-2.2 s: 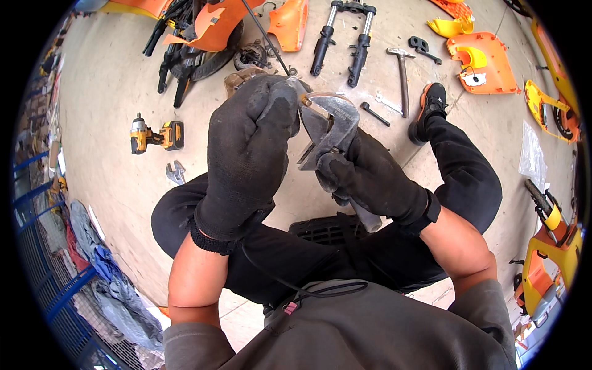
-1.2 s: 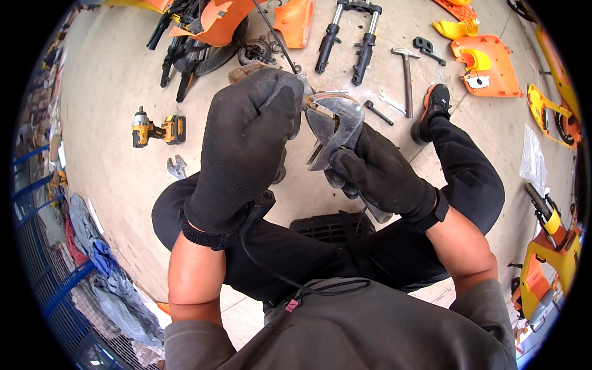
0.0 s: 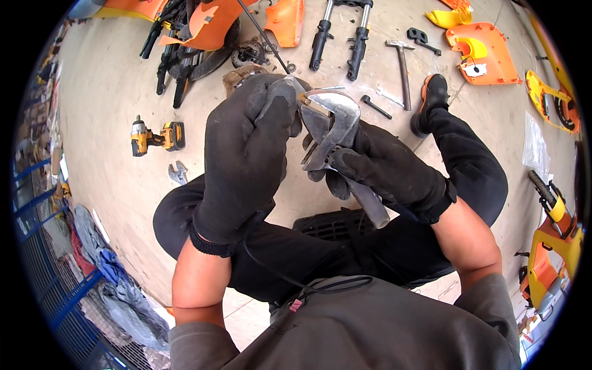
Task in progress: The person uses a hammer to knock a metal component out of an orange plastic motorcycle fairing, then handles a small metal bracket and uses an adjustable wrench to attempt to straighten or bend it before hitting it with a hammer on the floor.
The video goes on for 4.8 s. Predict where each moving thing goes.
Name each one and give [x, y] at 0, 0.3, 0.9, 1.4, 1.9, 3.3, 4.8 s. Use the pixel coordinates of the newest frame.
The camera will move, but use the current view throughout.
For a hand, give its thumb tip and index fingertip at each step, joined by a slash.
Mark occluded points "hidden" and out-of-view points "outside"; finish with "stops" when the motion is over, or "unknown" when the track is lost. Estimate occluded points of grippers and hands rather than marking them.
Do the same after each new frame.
large adjustable wrench: [334, 141] [335, 133] [343, 128] [341, 133] [347, 133] [339, 131] [338, 138]
small metal bracket plate: [293, 90] [294, 85] [305, 88] [304, 84] [303, 89] [296, 85] [300, 93]
left hand: [288, 98]/[296, 106] [291, 94]/[306, 90] [298, 116]/[305, 65] [290, 107]/[297, 71] [302, 107]/[311, 76] [286, 92]/[309, 91] [290, 105]/[299, 103]
right hand: [335, 153]/[313, 152] [335, 148]/[314, 149] [336, 143]/[320, 144] [332, 156]/[313, 151] [335, 151]/[315, 138] [339, 147]/[318, 141] [333, 152]/[324, 152]

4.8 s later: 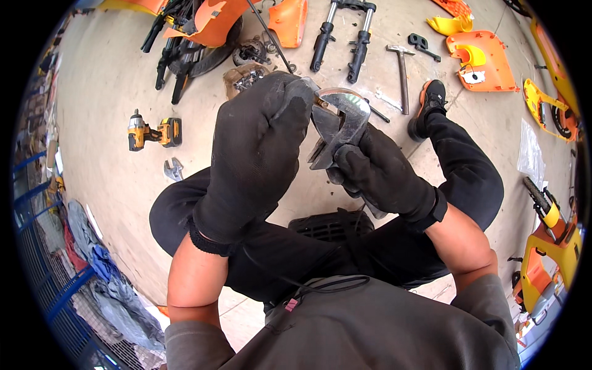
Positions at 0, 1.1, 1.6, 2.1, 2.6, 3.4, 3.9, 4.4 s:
large adjustable wrench: [342, 137] [341, 136] [342, 136] [337, 130] [339, 124] [343, 133] [335, 132] [341, 134]
small metal bracket plate: [310, 91] [303, 106] [300, 107] [298, 81] [298, 79] [304, 87] [303, 81] [305, 81]
left hand: [300, 102]/[308, 100] [295, 84]/[292, 120] [297, 83]/[303, 108] [287, 86]/[307, 96] [295, 93]/[309, 71] [297, 102]/[304, 54] [294, 102]/[306, 57] [295, 100]/[308, 59]
right hand: [338, 151]/[327, 151] [339, 148]/[329, 137] [338, 154]/[321, 144] [338, 144]/[316, 139] [340, 137]/[318, 143] [340, 147]/[324, 148] [336, 155]/[322, 148] [341, 152]/[333, 172]

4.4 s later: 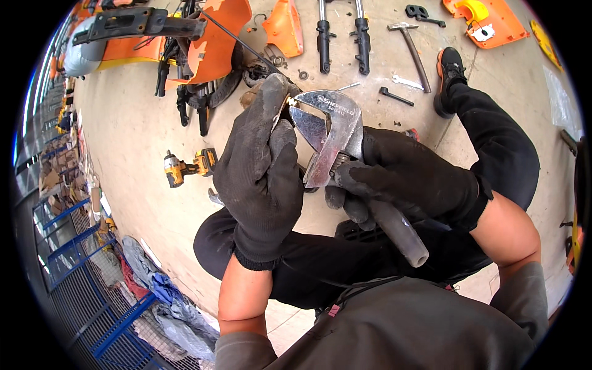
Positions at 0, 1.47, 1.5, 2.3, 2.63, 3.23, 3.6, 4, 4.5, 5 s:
large adjustable wrench: [338, 150] [343, 140] [346, 137] [344, 144] [346, 144] [345, 147] [340, 153] [342, 151] [344, 148] [339, 156]
small metal bracket plate: [282, 111] [285, 128] [286, 128] [275, 124] [276, 124] [285, 121] [284, 118] [285, 116] [284, 116] [275, 116]
left hand: [281, 131]/[277, 89] [290, 135]/[278, 107] [291, 136]/[279, 108] [287, 133]/[271, 110] [284, 135]/[281, 106] [286, 137]/[279, 97] [283, 134]/[277, 93] [287, 131]/[280, 91] [287, 129]/[283, 103] [283, 122]/[294, 120]
right hand: [339, 169]/[340, 188] [341, 167]/[337, 158] [344, 166]/[341, 153] [342, 166]/[326, 156] [346, 167]/[328, 150] [340, 170]/[327, 164] [339, 173]/[331, 181] [343, 173]/[333, 172] [343, 171]/[357, 160] [347, 180]/[340, 171]

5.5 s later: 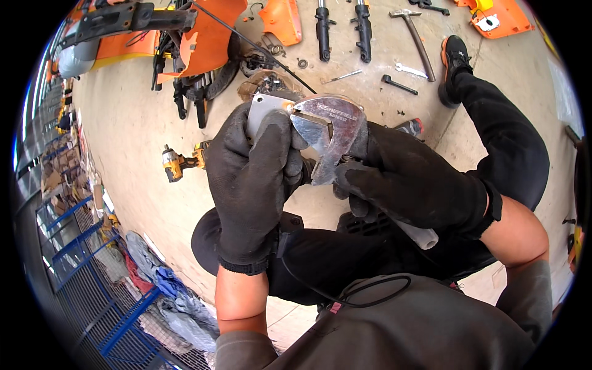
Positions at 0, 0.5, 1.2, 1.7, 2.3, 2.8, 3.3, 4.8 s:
large adjustable wrench: [340, 152] [347, 147] [349, 145] [354, 127] [377, 107] [350, 95] [350, 106] [342, 108]
small metal bracket plate: [269, 108] [278, 109] [274, 110] [282, 107] [282, 101] [270, 102] [292, 100] [309, 109]
left hand: [278, 116]/[291, 116] [287, 129]/[286, 104] [284, 123]/[288, 97] [289, 125]/[284, 102] [285, 109]/[290, 97] [259, 111]/[273, 101] [278, 106]/[282, 89] [304, 117]/[302, 93]
right hand: [345, 174]/[340, 167] [345, 168]/[343, 164] [348, 167]/[333, 160] [353, 146]/[344, 141] [372, 120]/[374, 114] [345, 128]/[346, 110] [350, 131]/[356, 116] [342, 141]/[351, 129]

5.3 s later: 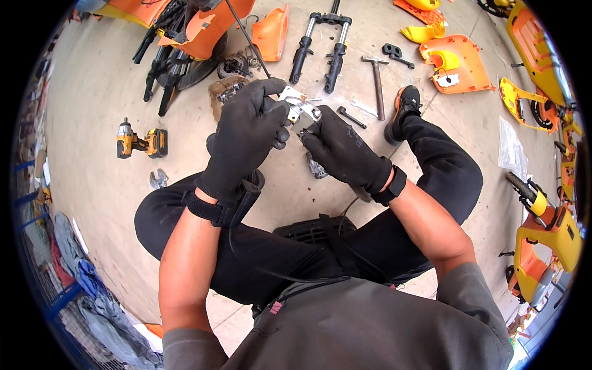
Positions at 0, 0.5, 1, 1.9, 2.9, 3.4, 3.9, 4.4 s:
large adjustable wrench: [311, 113] [312, 115] [311, 114] [312, 116] [309, 116] [308, 125] [305, 126] [310, 123]
small metal bracket plate: [290, 102] [291, 105] [291, 103] [292, 103] [292, 102] [286, 128] [277, 122] [272, 92]
left hand: [283, 106]/[286, 91] [287, 110]/[290, 96] [284, 105]/[289, 90] [287, 111]/[291, 91] [289, 110]/[293, 87] [278, 107]/[286, 113] [267, 105]/[278, 103] [259, 89]/[260, 77]
right hand: [305, 139]/[310, 127] [307, 139]/[313, 130] [308, 137]/[312, 129] [301, 132]/[307, 122] [302, 128]/[306, 114] [303, 150]/[313, 136] [307, 153]/[312, 139] [309, 147]/[315, 141]

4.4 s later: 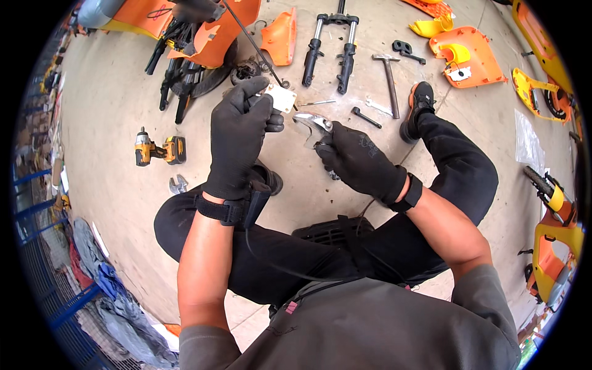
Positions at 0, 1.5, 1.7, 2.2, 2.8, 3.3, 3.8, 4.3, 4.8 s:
small metal bracket plate: [281, 98] [298, 117] [297, 115] [299, 116] [295, 121] [295, 120] [293, 109] stops
left hand: [267, 96]/[269, 84] [290, 109]/[292, 100] [289, 110]/[290, 100] [289, 109]/[292, 99] [287, 111]/[294, 102] [283, 111]/[294, 110] [281, 107]/[297, 100] [280, 99]/[298, 95] [292, 125]/[293, 99]
right hand: [321, 150]/[327, 144] [313, 148]/[321, 146] [311, 148]/[320, 144] [312, 147]/[321, 148] [311, 148]/[317, 147] [308, 150]/[317, 145] [312, 144]/[311, 143] [314, 144]/[310, 137] [312, 143]/[305, 135]

